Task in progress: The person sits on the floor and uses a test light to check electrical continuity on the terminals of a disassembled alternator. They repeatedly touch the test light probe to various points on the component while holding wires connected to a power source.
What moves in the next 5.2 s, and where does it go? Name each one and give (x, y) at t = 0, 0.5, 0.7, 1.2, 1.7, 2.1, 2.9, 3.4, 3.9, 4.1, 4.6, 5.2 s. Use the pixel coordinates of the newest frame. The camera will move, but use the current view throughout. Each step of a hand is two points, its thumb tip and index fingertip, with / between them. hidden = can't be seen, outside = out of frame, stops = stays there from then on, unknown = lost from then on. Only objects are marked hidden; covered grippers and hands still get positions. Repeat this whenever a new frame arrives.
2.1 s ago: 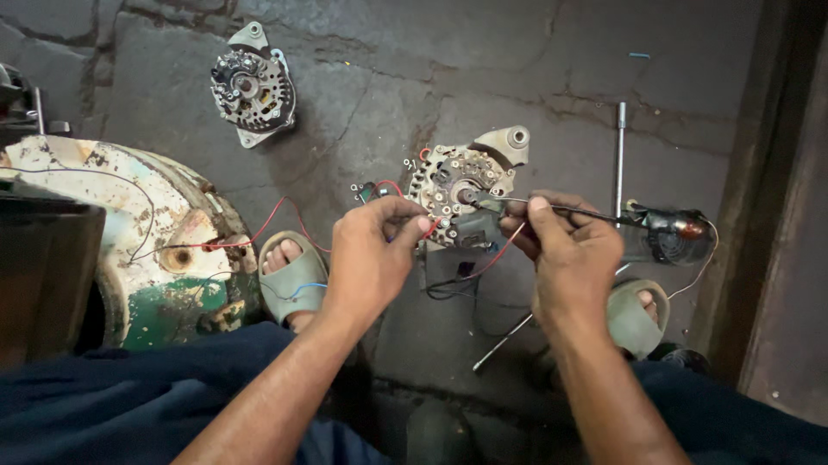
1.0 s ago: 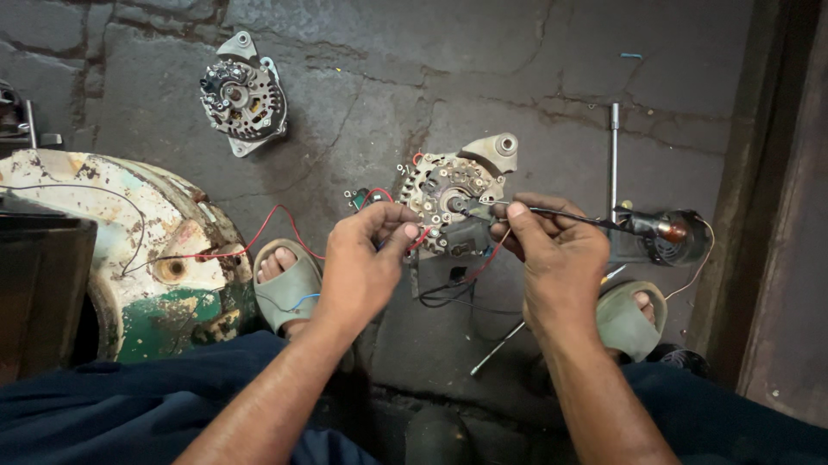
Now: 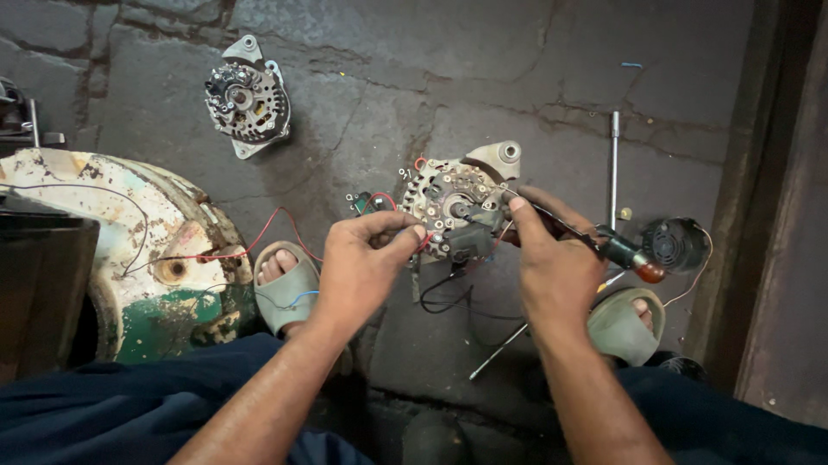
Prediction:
test light with amber bulb: (598, 242) (581, 239) (572, 239) (558, 242) (563, 212) (612, 221) (676, 313) hidden hidden hidden outside outside
left hand: (418, 232)/(421, 231) (418, 231)/(421, 231) (418, 231)/(421, 230) (420, 229)/(421, 228) (423, 232)/(422, 232) (407, 223)/(411, 221) (417, 221)/(407, 213) (409, 189)/(405, 180) (365, 189)/(386, 196) (441, 253)/(468, 251) (414, 321)/(422, 308) (404, 284)/(395, 287)
right hand: (517, 200)/(519, 188) (510, 198)/(518, 178) (503, 195)/(511, 173) (484, 199)/(490, 171) (478, 192)/(480, 171) (517, 194)/(514, 181) (556, 294)/(544, 280) (812, 436)/(788, 407) unknown

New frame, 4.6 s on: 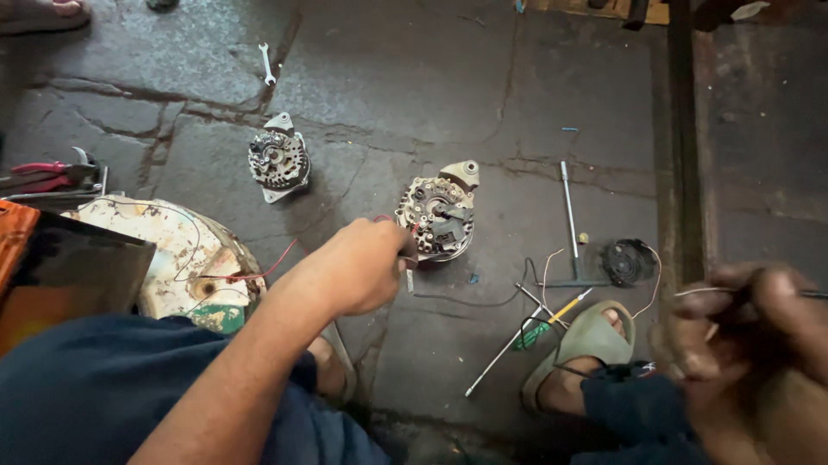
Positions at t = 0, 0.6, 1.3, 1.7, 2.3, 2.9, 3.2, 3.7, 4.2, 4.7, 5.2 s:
test light with amber bulb: (796, 293) (733, 285) (720, 279) (719, 277) (717, 277) (690, 253) (680, 244) (684, 246) (686, 250) (684, 248) (699, 260)
metal clip with black wire: (410, 280) (410, 280) (410, 280) (412, 268) (411, 267) (417, 268) hidden hidden hidden (416, 259) (416, 269)
left hand: (402, 265)/(408, 262) (400, 282)/(393, 287) (408, 276)/(399, 280) (422, 281)/(414, 287) (419, 279)/(414, 288) (413, 267)/(401, 268) (429, 254)/(435, 215) (431, 269)/(433, 210) (431, 263)/(422, 209) (414, 274)/(398, 272) (425, 285)/(422, 284)
right hand: (788, 283)/(731, 290) (670, 282)/(630, 282) (652, 280)/(613, 286) (652, 276)/(608, 280) (648, 276)/(606, 280) (615, 253)/(577, 259) (630, 241)/(599, 245) (630, 244)/(596, 246) (633, 250)/(598, 251) (627, 247)/(592, 250) (639, 256)/(602, 258)

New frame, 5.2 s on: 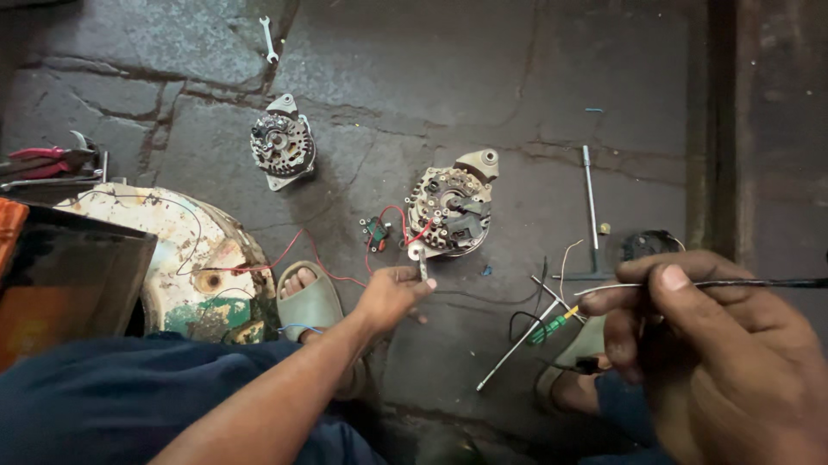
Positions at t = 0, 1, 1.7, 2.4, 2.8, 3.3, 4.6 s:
test light with amber bulb: (750, 283) (761, 294) (717, 286) (726, 283) (727, 284) (700, 260) (593, 202)
metal clip with black wire: (423, 267) (445, 261) (441, 250) (435, 238) (435, 236) (440, 239) (439, 251)
left hand: (432, 283)/(430, 280) (455, 284)/(463, 277) (443, 266)/(459, 268) (436, 250)/(452, 252) (432, 248)/(449, 250) (425, 241)/(449, 247) (407, 314)/(404, 286)
right hand: (677, 274)/(632, 273) (680, 292)/(638, 291) (644, 287)/(606, 282) (649, 282)/(608, 283) (648, 283)/(605, 283) (626, 257)/(591, 260) (521, 190)/(520, 184)

